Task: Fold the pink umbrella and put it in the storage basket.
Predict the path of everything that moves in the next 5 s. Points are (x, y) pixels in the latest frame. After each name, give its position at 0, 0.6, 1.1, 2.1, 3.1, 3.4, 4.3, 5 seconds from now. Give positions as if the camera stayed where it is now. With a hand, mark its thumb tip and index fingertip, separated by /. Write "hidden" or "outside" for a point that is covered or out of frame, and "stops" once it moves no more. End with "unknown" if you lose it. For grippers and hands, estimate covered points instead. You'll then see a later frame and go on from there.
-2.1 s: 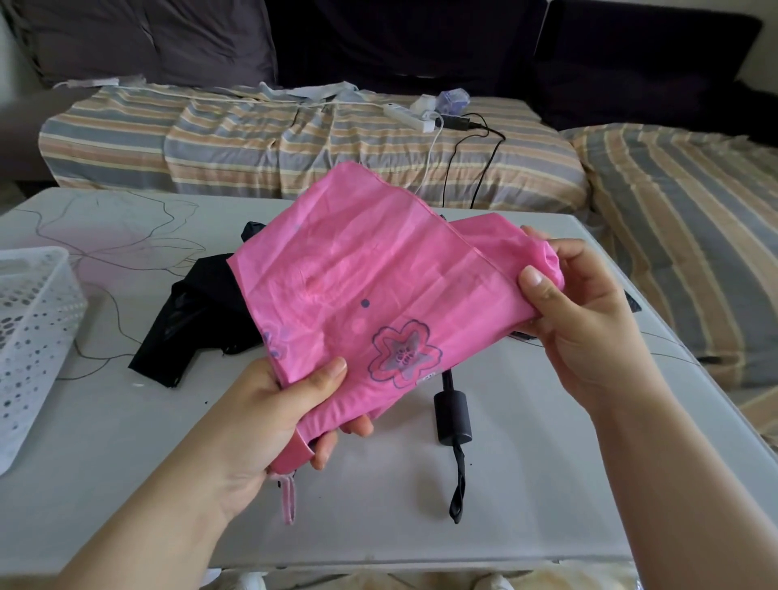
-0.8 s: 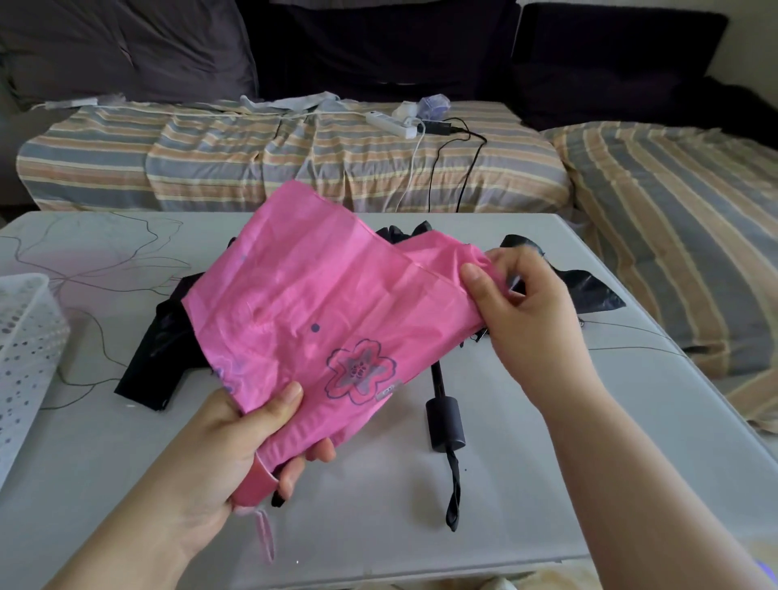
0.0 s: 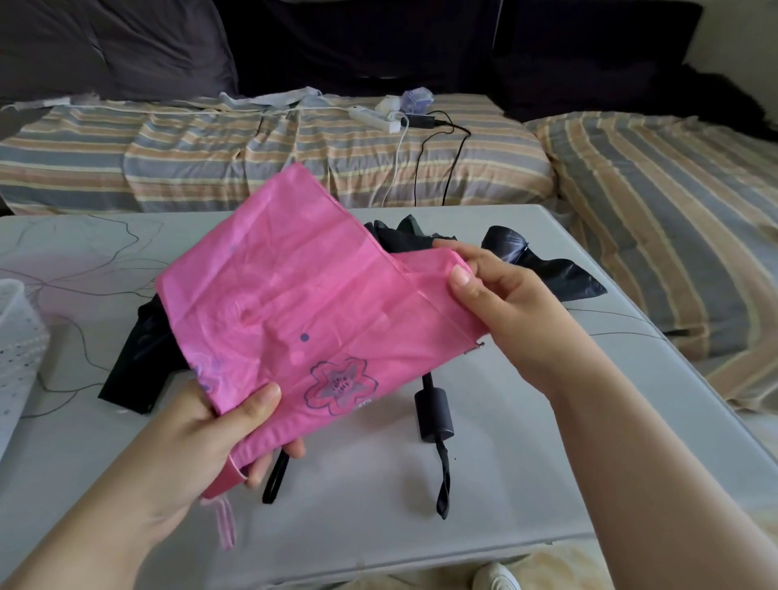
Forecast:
pink folding umbrella: (331, 322) (322, 315) (323, 319) (315, 316) (313, 311) (314, 320) (314, 318) (312, 325)
left hand: (285, 422)/(293, 412) (281, 419)/(295, 387) (272, 395)/(302, 382) (251, 401)/(291, 386) (265, 412)/(300, 390) (253, 403)/(283, 414) (267, 426)/(306, 388) (255, 414)/(278, 423)
right hand: (441, 272)/(433, 296) (439, 300)/(462, 304) (440, 292)/(438, 284) (455, 279)/(442, 275) (457, 239)/(473, 292) (438, 272)/(430, 283) (456, 246)/(474, 296) (437, 270)/(424, 310)

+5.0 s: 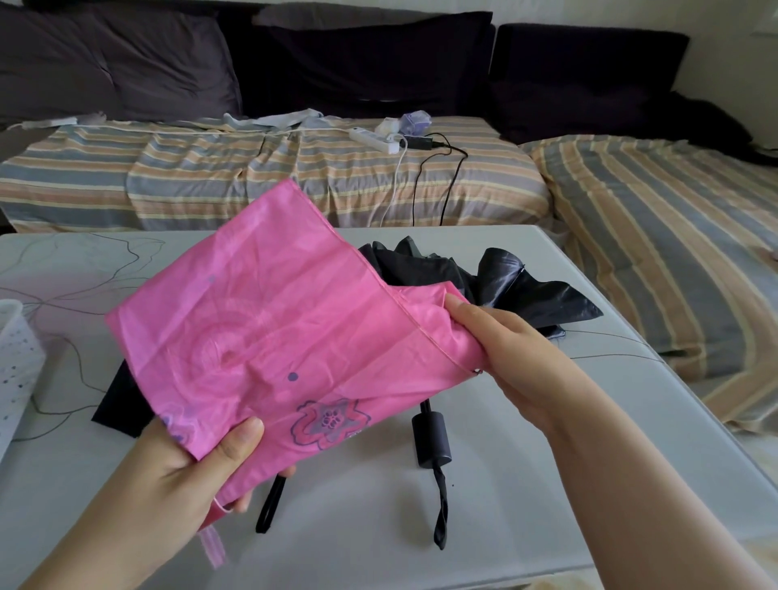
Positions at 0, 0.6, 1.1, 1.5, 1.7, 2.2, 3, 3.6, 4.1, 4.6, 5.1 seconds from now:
pink folding umbrella: (310, 353) (306, 344) (312, 346) (313, 350) (314, 345) (367, 362) (393, 365) (357, 346) (397, 372) (403, 390) (382, 372)
left hand: (251, 450)/(274, 453) (259, 460)/(287, 425) (265, 456)/(293, 411) (299, 409)/(291, 404) (271, 412)/(288, 410) (327, 420)/(353, 425) (367, 427)/(398, 496) (341, 397)/(351, 448) (398, 425)/(420, 459) (395, 464)/(395, 518) (383, 429)/(386, 491)
right hand: (434, 298)/(421, 334) (444, 283)/(445, 317) (461, 274)/(455, 329) (465, 272)/(481, 337) (407, 339)/(396, 361) (430, 308)/(436, 293) (430, 302)/(427, 283) (416, 316)/(414, 330) (425, 307)/(425, 305) (470, 282)/(469, 288) (399, 333)/(411, 346)

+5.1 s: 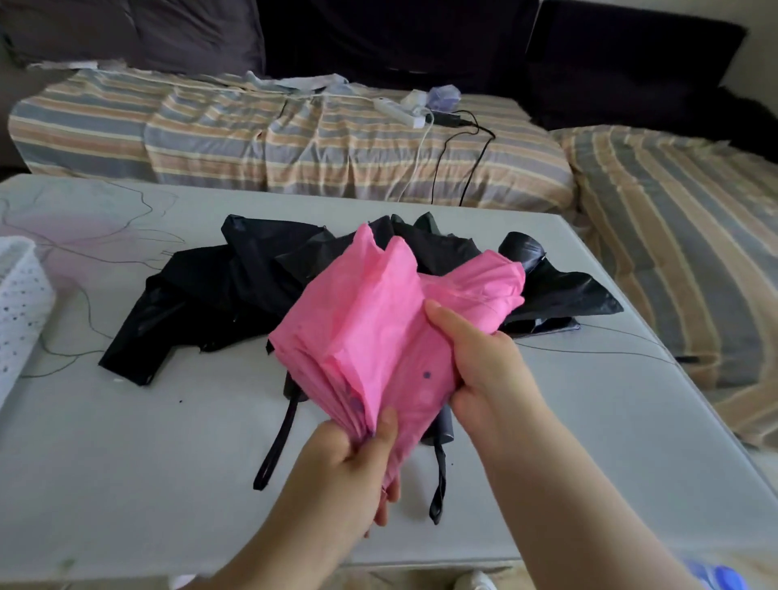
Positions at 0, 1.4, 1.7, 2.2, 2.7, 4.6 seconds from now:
pink folding umbrella: (395, 344) (433, 354) (404, 333) (413, 334) (422, 341) (404, 337)
left hand: (392, 400)/(389, 463) (395, 386)/(438, 462) (369, 370)/(390, 444) (400, 366)/(406, 420) (360, 362)/(332, 353) (382, 437)/(403, 392)
right hand: (416, 307)/(426, 322) (439, 283)/(436, 278) (397, 307)/(402, 304) (393, 317)/(401, 313) (404, 319)/(405, 323) (430, 326)/(419, 311)

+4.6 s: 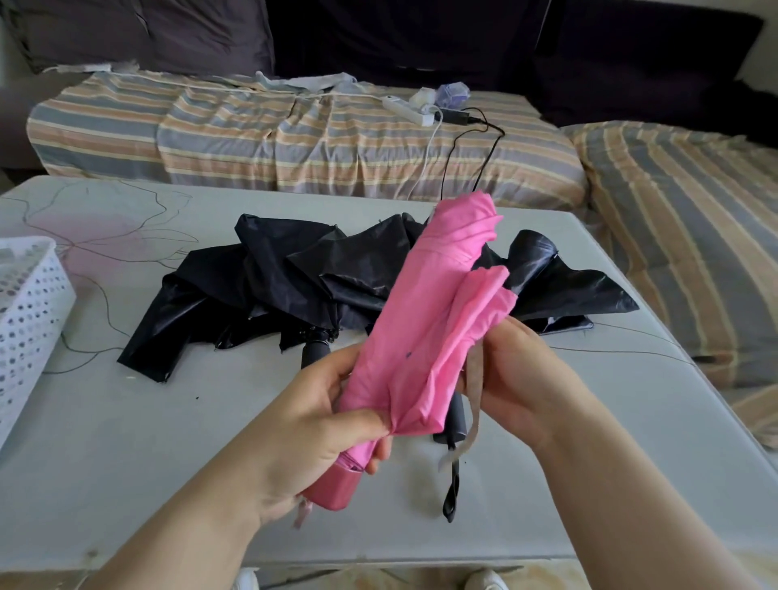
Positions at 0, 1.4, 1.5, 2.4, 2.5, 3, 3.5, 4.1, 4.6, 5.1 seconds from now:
pink folding umbrella: (419, 335) (439, 348) (434, 354) (388, 338) (387, 338) (420, 340) (417, 332) (412, 364) (388, 354) (391, 355)
left hand: (400, 433)/(420, 389) (444, 417)/(418, 394) (443, 422)/(430, 393) (377, 385)/(374, 370) (376, 384)/(373, 370) (377, 426)/(370, 359) (399, 389)/(411, 376) (427, 424)/(432, 394) (382, 397)/(388, 350) (379, 398)/(388, 346)
right hand: (444, 324)/(433, 308) (403, 315)/(418, 314) (401, 318)/(414, 318) (419, 357)/(409, 387) (417, 355)/(405, 381) (390, 307)/(410, 361) (411, 290)/(452, 344) (400, 321)/(435, 355) (405, 335)/(441, 380) (412, 321)/(417, 368)

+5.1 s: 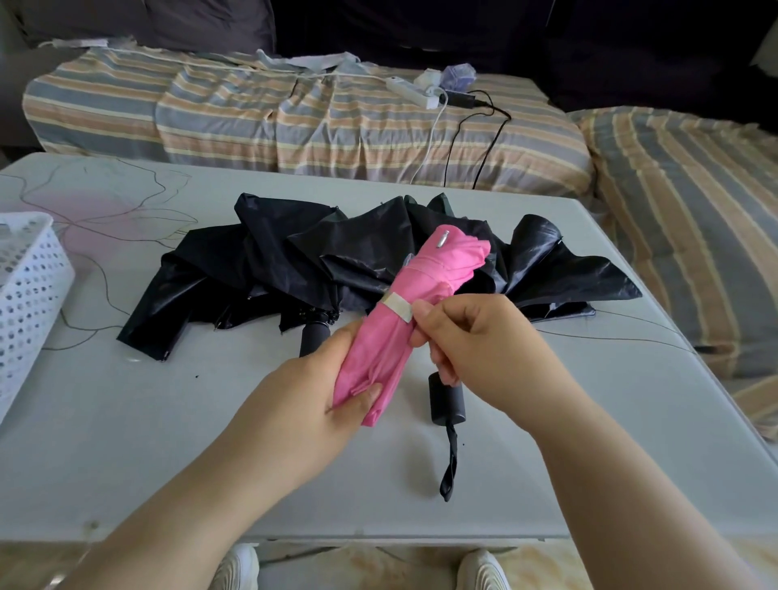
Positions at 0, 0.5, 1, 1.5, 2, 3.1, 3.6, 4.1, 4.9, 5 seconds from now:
pink folding umbrella: (391, 335) (385, 333) (364, 344) (381, 374) (383, 344) (423, 390) (391, 360) (360, 329) (413, 374) (399, 374)
left hand: (379, 378)/(388, 326) (378, 376)/(383, 318) (361, 376)/(367, 353) (351, 433)/(371, 348) (349, 424)/(354, 336) (447, 418)/(433, 455) unknown
right hand: (413, 300)/(417, 348) (417, 333)/(409, 337) (407, 341)/(401, 342) (396, 351)/(403, 349) (387, 320)/(448, 283) (472, 231)/(467, 256) unknown

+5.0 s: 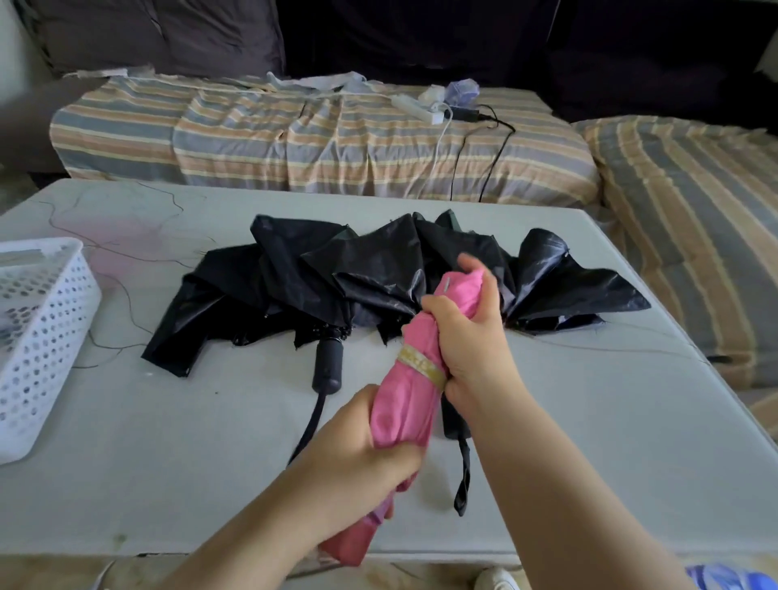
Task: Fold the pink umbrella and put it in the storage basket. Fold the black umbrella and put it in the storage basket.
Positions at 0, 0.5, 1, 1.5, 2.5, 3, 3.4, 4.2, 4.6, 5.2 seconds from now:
pink folding umbrella: (411, 389) (48, 319) outside outside outside stops
black folding umbrella: (287, 280) (287, 280) (287, 280) (287, 280) (281, 277) (226, 285) (208, 260) (289, 229) (327, 215) (408, 245)
black folding umbrella: (444, 258) (444, 258) (444, 258) (444, 258) (448, 270) (449, 289) (455, 298) (539, 276) stops
left hand: (421, 448)/(418, 422) (12, 332)/(44, 340) outside outside (334, 352)/(326, 344) (283, 390)/(277, 380) (247, 370)/(250, 346) (324, 337)/(316, 317) (371, 375)/(372, 327) (436, 375)/(407, 325)
right hand: (422, 301)/(449, 257) (77, 186)/(99, 192) outside (145, 325)/(133, 313) (340, 306)/(357, 293) (344, 294)/(339, 272) (389, 333)/(392, 299) (493, 163)/(503, 129) (323, 245)/(372, 259) (426, 285)/(431, 273)

